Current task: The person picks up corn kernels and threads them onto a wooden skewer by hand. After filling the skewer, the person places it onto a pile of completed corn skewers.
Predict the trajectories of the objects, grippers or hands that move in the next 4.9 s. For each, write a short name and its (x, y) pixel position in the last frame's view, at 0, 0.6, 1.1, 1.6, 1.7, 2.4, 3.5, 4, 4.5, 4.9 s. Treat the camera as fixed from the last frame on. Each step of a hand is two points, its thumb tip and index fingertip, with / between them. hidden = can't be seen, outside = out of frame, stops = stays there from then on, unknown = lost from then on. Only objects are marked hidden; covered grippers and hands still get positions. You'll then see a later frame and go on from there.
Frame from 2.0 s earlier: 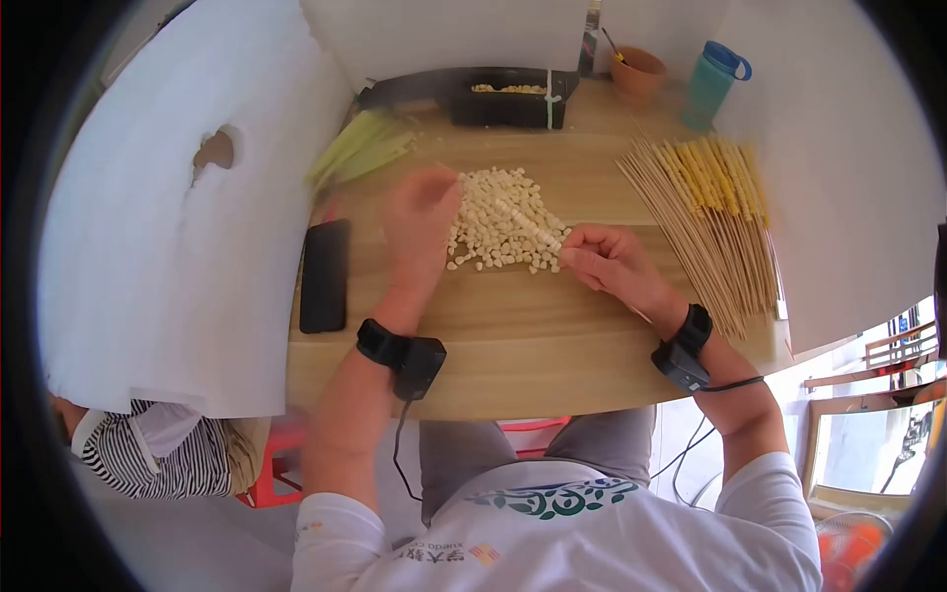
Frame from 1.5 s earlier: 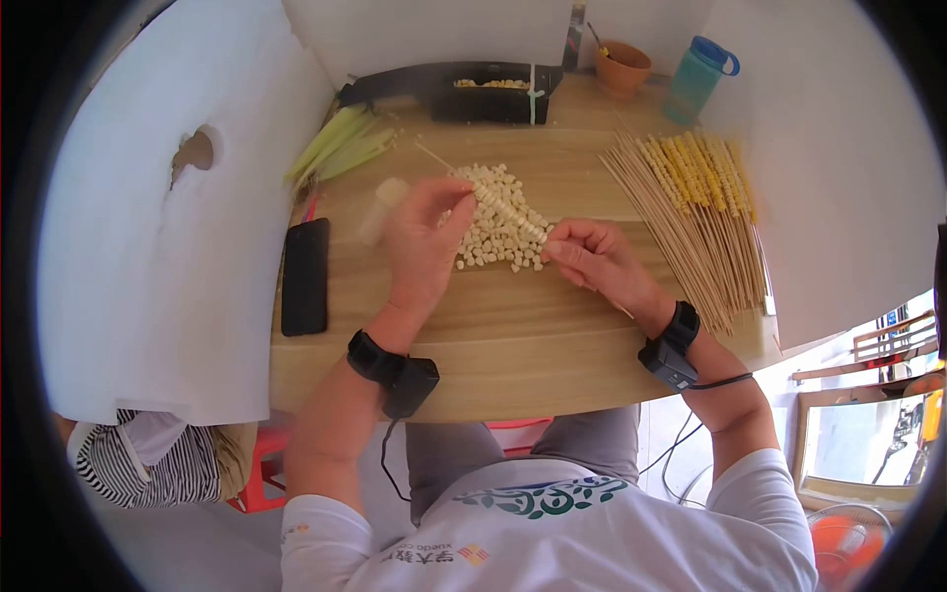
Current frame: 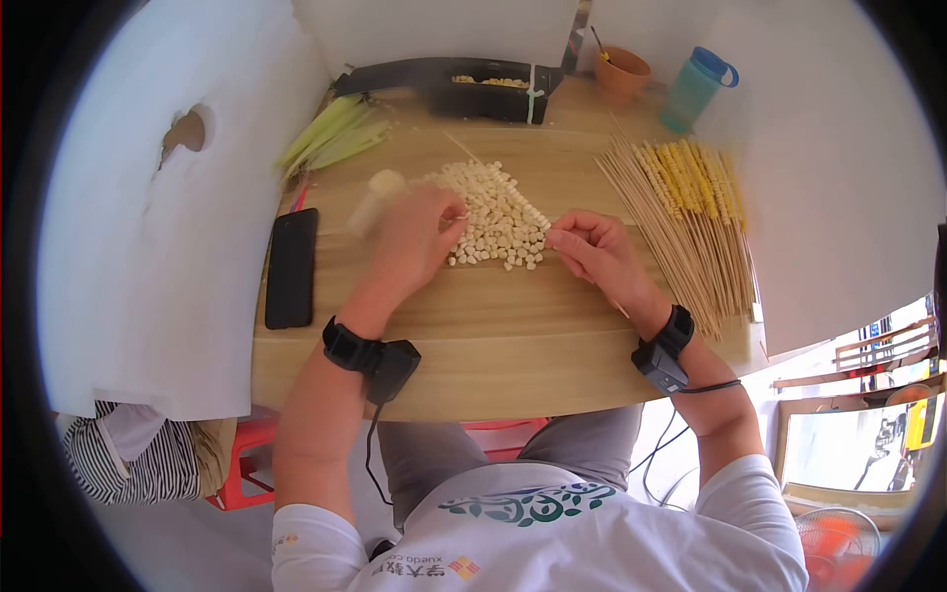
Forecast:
wooden skewer with corn kernels: (540, 221) (533, 223) (521, 238) (520, 238) (521, 238) (524, 240) (528, 239) (524, 236) (527, 230) (529, 229)
pale corn kernel: hidden hidden (407, 156) (404, 156) (404, 157) hidden hidden (404, 155) (450, 171) (458, 176)
left hand: (461, 222)/(456, 212) (426, 176)/(428, 167) (402, 165)/(403, 152) (402, 164)/(401, 152) (402, 166)/(401, 153) (400, 168)/(396, 157) (410, 168)/(406, 164) (398, 166)/(394, 157) (441, 185)/(440, 176) (448, 189)/(447, 179)
right hand: (553, 235)/(551, 246) (549, 244)/(550, 254) (541, 258)/(542, 267) (541, 258)/(542, 267) unknown

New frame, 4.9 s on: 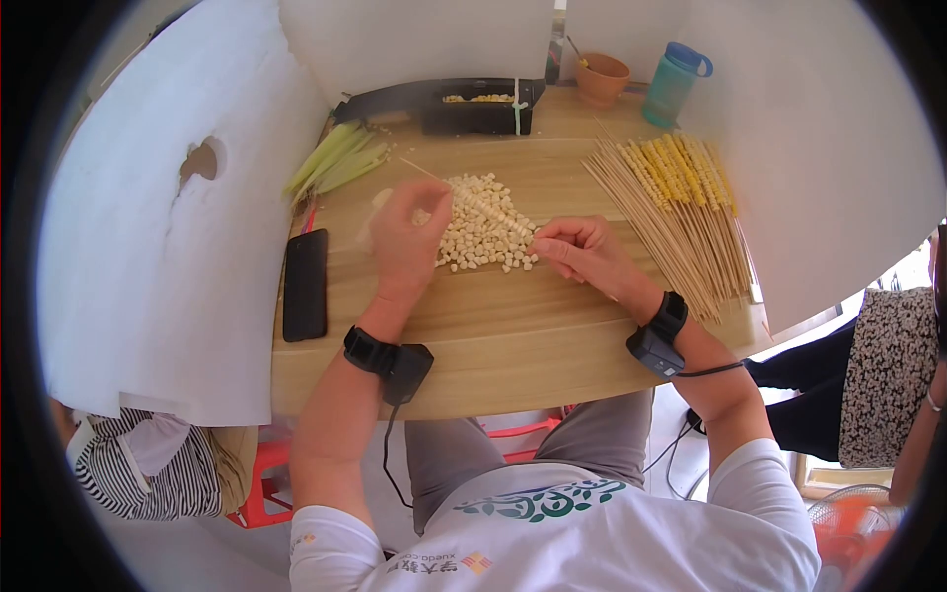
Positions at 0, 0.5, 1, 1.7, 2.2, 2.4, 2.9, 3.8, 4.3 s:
wooden skewer with corn kernels: (519, 229) (519, 229) (539, 209) (544, 211) (537, 222) (530, 226) (513, 233) stops
left hand: (444, 201)/(442, 192) (448, 200)/(447, 193) (418, 185)/(418, 173) (433, 225)/(430, 216) (439, 206)/(439, 204) (411, 183)/(411, 177) (379, 174)/(387, 171) stops
right hand: (542, 245)/(536, 255) (543, 245)/(537, 256) (554, 220)/(551, 237) (557, 218)/(554, 233) (555, 229)/(551, 242) (545, 243)/(548, 259) (536, 249)/(541, 265) stops

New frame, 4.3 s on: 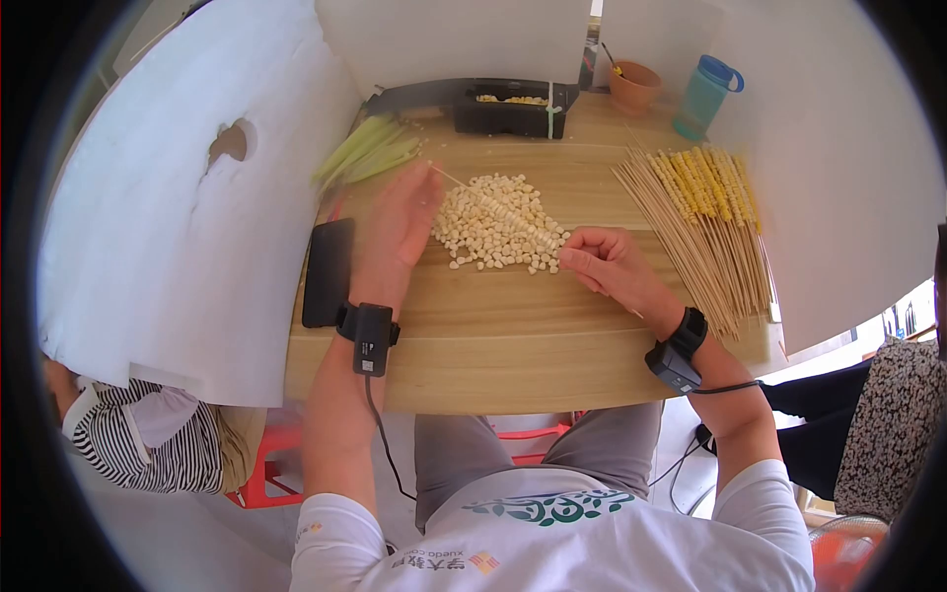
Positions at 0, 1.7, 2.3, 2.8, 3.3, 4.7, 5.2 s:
wooden skewer with corn kernels: (542, 235) (543, 233) (542, 229) (541, 227) (567, 208) (556, 221) (541, 231)
pale corn kernel: (431, 163) (433, 166) (482, 187) (483, 183) hidden hidden hidden
left hand: (418, 168)/(425, 164) (422, 169)/(431, 170) (467, 185)/(473, 187) (463, 181)/(474, 181) (436, 173)/(445, 183) (449, 203)/(447, 197) (412, 166)/(416, 158)
right hand: (564, 253)/(567, 270) (567, 252)/(570, 268) (569, 250)/(570, 266) (567, 251)/(568, 261) (584, 228)/(580, 241) (573, 238)/(574, 253) (566, 251)/(570, 265)

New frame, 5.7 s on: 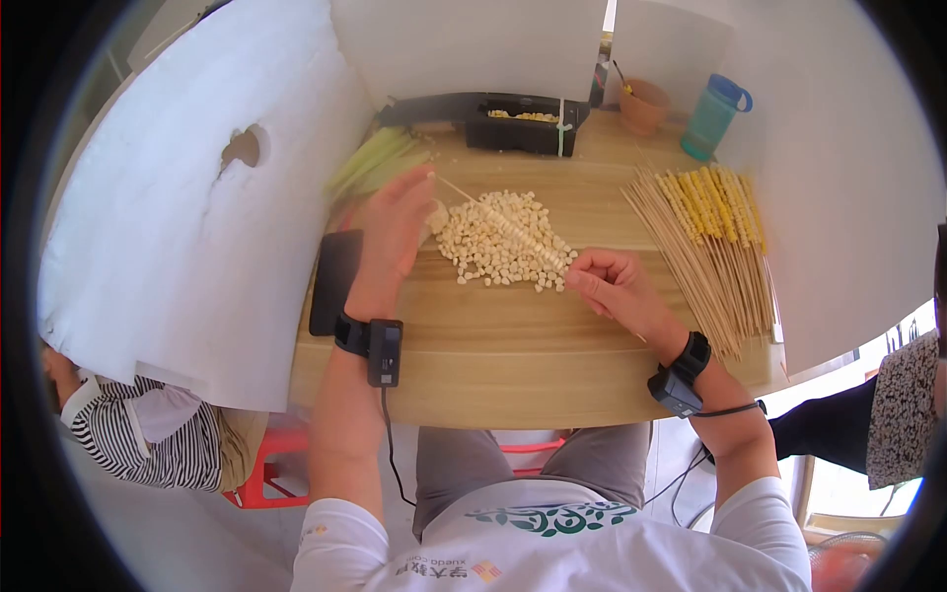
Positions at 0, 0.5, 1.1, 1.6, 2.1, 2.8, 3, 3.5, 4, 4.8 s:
wooden skewer with corn kernels: (546, 255) (545, 253) (546, 254) (547, 257) (548, 253) (547, 253) (549, 253) (554, 249) (554, 246) (570, 241)
pale corn kernel: (431, 175) (438, 176) (439, 179) (441, 184) (444, 179) (439, 176) (443, 179) (491, 200) (492, 196) hidden
left hand: (426, 183)/(428, 168) (434, 186)/(437, 171) (438, 188)/(440, 174) (435, 192)/(436, 177) (436, 189)/(435, 177) (432, 188)/(429, 179) (435, 189)/(432, 180) (477, 211)/(478, 202) (478, 210)/(479, 198) (474, 238)/(475, 232)
right hand: (571, 276)/(572, 289) (570, 274)/(574, 288) (569, 275)/(573, 288) (569, 277)/(572, 290) (571, 274)/(573, 287) (574, 272)/(572, 289) (574, 271)/(572, 288) (578, 265)/(576, 284) (578, 265)/(576, 282) (583, 252)/(581, 269)

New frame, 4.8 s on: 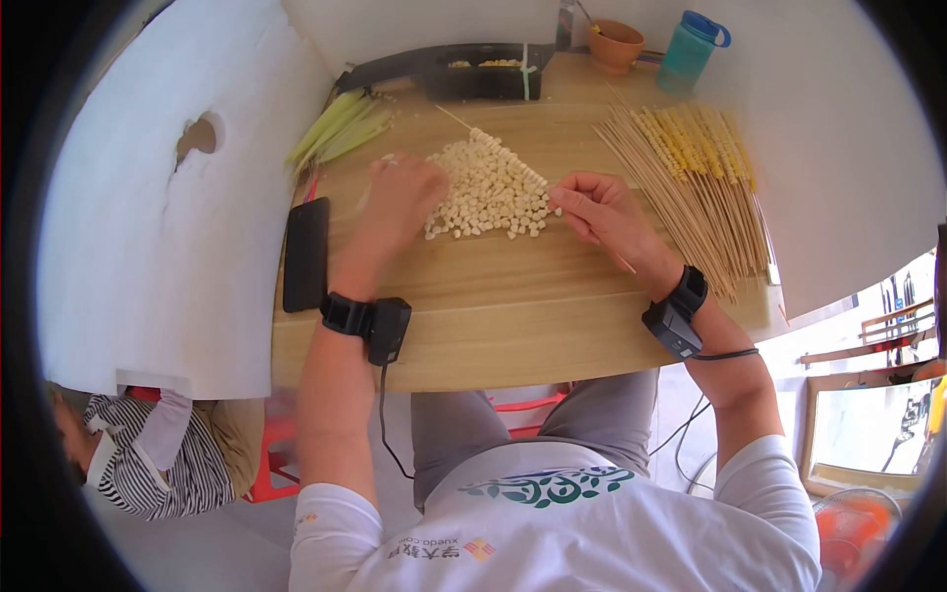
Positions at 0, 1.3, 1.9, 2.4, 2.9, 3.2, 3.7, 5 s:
wooden skewer with corn kernels: (539, 181) (534, 184) (531, 185) (530, 186) (514, 197) stops
left hand: (439, 190)/(440, 183) (434, 196)/(435, 191) (437, 193)/(438, 188) (440, 181)/(438, 175) (390, 142)/(390, 129) (395, 143)/(396, 128) (396, 144)/(398, 131) (394, 144)/(388, 137)
right hand: (555, 191)/(554, 210) (551, 197)/(551, 213) (549, 199)/(549, 214) (550, 201)/(552, 218) (542, 216)/(546, 232) stops

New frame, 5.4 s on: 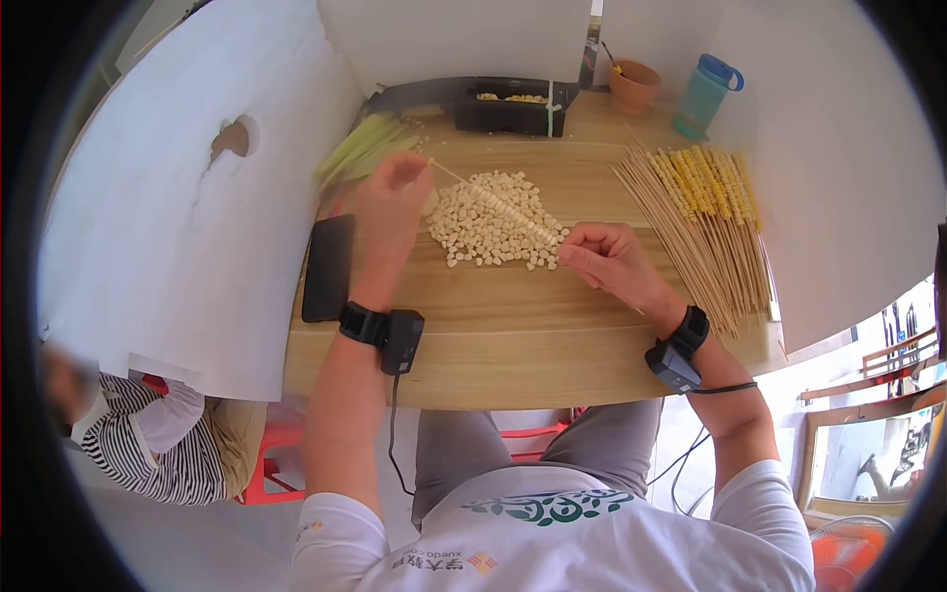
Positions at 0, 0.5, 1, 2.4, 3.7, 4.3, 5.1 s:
wooden skewer with corn kernels: (540, 232) (540, 227) (541, 217) (566, 213) (537, 228) stops
pale corn kernel: (431, 160) (455, 167) (474, 168) hidden hidden hidden hidden
left hand: (426, 171)/(422, 163) (449, 179)/(446, 167) (462, 181)/(463, 165) (470, 213)/(478, 203) (417, 163)/(417, 151) (417, 164)/(413, 155) (426, 167)/(420, 158)
right hand: (564, 251)/(566, 265) (565, 247)/(568, 262) (572, 240)/(568, 257) (579, 224)/(572, 240) (564, 248)/(566, 264) stops

